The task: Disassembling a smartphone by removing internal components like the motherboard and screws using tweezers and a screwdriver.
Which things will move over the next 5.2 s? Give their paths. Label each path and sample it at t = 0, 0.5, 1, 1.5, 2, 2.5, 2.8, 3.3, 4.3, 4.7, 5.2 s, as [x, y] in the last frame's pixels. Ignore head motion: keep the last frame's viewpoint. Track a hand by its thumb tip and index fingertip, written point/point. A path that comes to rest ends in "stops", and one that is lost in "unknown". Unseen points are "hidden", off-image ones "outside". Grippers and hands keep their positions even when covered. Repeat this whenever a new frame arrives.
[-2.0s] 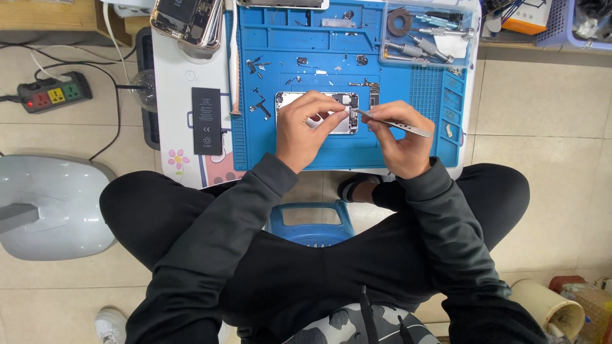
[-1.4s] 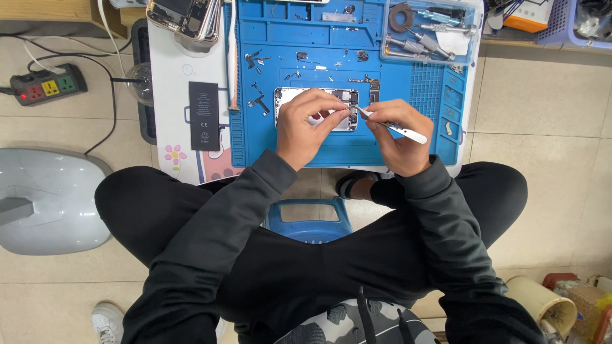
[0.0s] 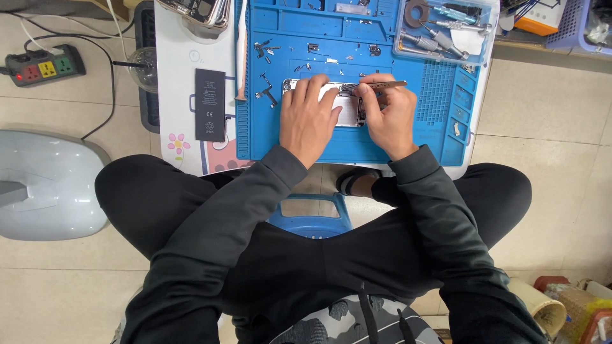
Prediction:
metal tweezers: [377, 85] [372, 85] [375, 86] [376, 86] [378, 85] [379, 85] [430, 82] [441, 97] [421, 96] stops
silver precision screwdriver: [445, 41] [445, 41] [445, 41] [445, 41] [445, 41] [445, 41] [445, 41] [445, 41] [452, 43] [455, 40] [398, 71]
left hand: [339, 106]/[334, 92] [339, 105]/[335, 93] [339, 105]/[335, 92] [337, 104]/[337, 92] [335, 105]/[337, 93] [335, 106]/[337, 93] [332, 106]/[335, 90] [341, 99]/[337, 93] [341, 92]/[337, 89] stops
right hand: [366, 82]/[361, 83] [364, 83]/[359, 84] [363, 85]/[359, 84] [364, 85]/[360, 84] [365, 85]/[359, 84] [363, 86]/[359, 86] [400, 77]/[396, 74] [420, 106]/[418, 99] [438, 40]/[445, 33] [443, 36]/[452, 33] [377, 70]/[386, 64]

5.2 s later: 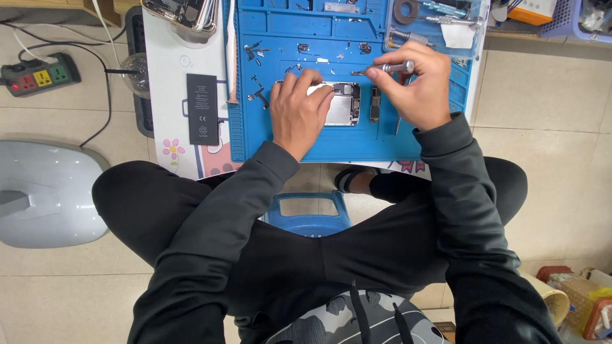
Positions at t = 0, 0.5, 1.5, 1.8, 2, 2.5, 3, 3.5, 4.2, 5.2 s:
silver precision screwdriver: [387, 69] [378, 63] [355, 75] [355, 75] [353, 77] [346, 79] [336, 81] [332, 84] [335, 84] [447, 37]
right hand: [367, 69]/[375, 62] [365, 66]/[367, 67] [342, 79]/[344, 76] [342, 79]/[344, 76] [339, 81]/[343, 77] [331, 76]/[342, 60] [337, 63]/[334, 65] [328, 70]/[329, 69] [337, 66]/[334, 62] [460, 40]/[458, 33]

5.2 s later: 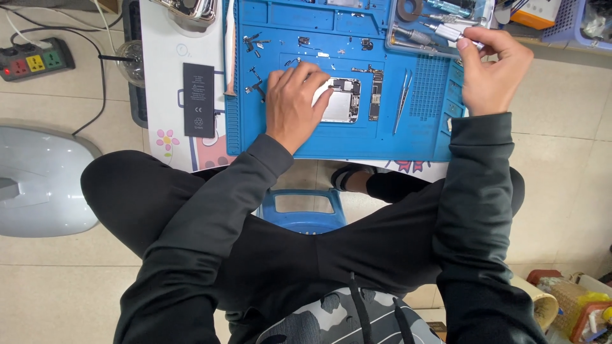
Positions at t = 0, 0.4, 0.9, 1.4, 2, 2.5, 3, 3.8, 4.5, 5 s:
silver precision screwdriver: [451, 34] [436, 33] stops
left hand: [330, 88]/[328, 80] [329, 90]/[327, 87] [329, 91]/[326, 92] [327, 89]/[322, 92] [326, 85]/[323, 88] [323, 93]/[321, 94] [321, 96]/[325, 93] [322, 97]/[329, 88] [319, 118]/[320, 108] [322, 120]/[320, 118]
right hand: [464, 38]/[462, 31] [450, 40]/[445, 32] [444, 39]/[443, 31] [341, 89]/[341, 77] [340, 87]/[337, 80] [339, 85]/[336, 85] [340, 85]/[337, 84] [343, 86]/[337, 86] [411, 103]/[411, 97] [431, 85]/[434, 88]

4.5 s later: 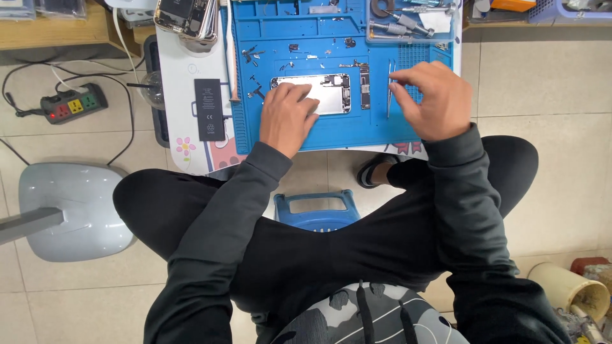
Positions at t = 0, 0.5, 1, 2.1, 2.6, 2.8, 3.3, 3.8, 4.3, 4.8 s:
metal tweezers: [389, 91] [389, 91] [396, 83] [358, 10] [357, 18] [355, 16] [355, 17] [357, 23] [352, 72] [354, 69]
left hand: [316, 113]/[315, 104] [318, 114]/[316, 113] [318, 115]/[317, 112] [325, 104]/[323, 110] [324, 104]/[322, 108] [324, 104]/[322, 108] [324, 105]/[323, 105] [329, 91]/[326, 80] [336, 85]/[341, 77] [335, 83]/[342, 72]
right hand: [392, 83]/[392, 79] [412, 68]/[416, 72] [398, 82]/[403, 87] [355, 17]/[356, 15] [356, 22]/[356, 20] [355, 21]/[357, 19] [355, 21]/[356, 20] [359, 32]/[361, 31] [360, 77]/[353, 77] [361, 78]/[356, 76]

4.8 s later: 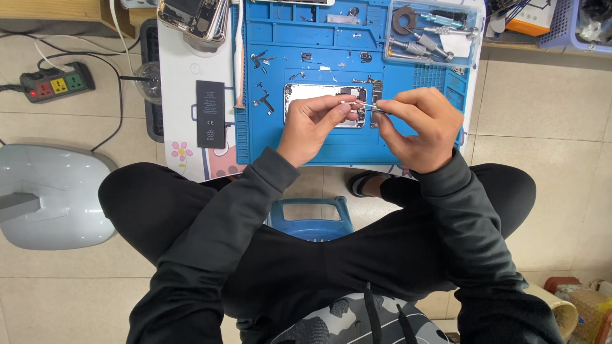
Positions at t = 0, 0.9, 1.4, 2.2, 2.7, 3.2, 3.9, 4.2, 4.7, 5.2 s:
metal tweezers: [381, 110] [382, 111] [394, 106] [380, 102] [378, 99] [377, 99] [370, 103] [378, 100] [375, 105] [374, 105]
left hand: [350, 107]/[357, 95] [349, 120]/[353, 98] [328, 126]/[329, 120] [329, 127]/[333, 113] [331, 125]/[332, 114] [331, 125]/[332, 114] [338, 98]/[342, 98] [340, 95]/[348, 93] stops
right hand: [379, 107]/[375, 105] [382, 105]/[377, 108] [387, 104]/[384, 103] [372, 98]/[373, 97] [372, 96]/[374, 93] [370, 97]/[372, 93] [368, 99]/[363, 101] [375, 100]/[373, 93] [375, 100]/[371, 99] [375, 100]/[369, 100]

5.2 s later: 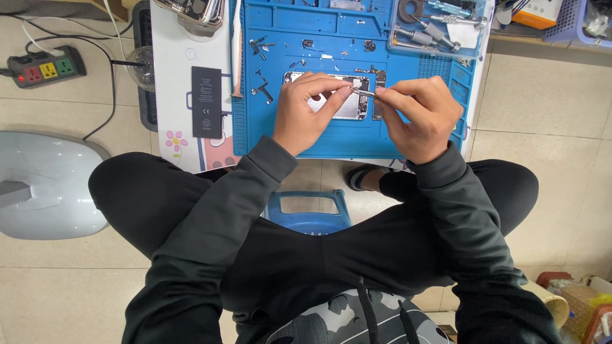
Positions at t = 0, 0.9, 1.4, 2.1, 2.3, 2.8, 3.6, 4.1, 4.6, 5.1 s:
metal tweezers: [379, 96] [383, 108] [381, 110] [382, 109] [391, 99] [382, 98] [381, 98] [381, 97] [390, 92] [427, 68]
left hand: [347, 87]/[353, 86] [327, 119]/[332, 75] [320, 105]/[340, 78] [324, 112]/[342, 80] [310, 91]/[336, 72] [313, 83]/[325, 79] [316, 92]/[325, 87] [319, 94]/[324, 86] [312, 91]/[326, 80] [314, 82]/[324, 83]
right hand: [380, 90]/[373, 90] [375, 108]/[374, 104] [370, 111]/[369, 108] [371, 110]/[371, 107] [385, 101]/[385, 99] [365, 93]/[361, 83] [366, 91]/[362, 81] [366, 91]/[362, 81] [378, 93]/[388, 62] [435, 62]/[433, 43]

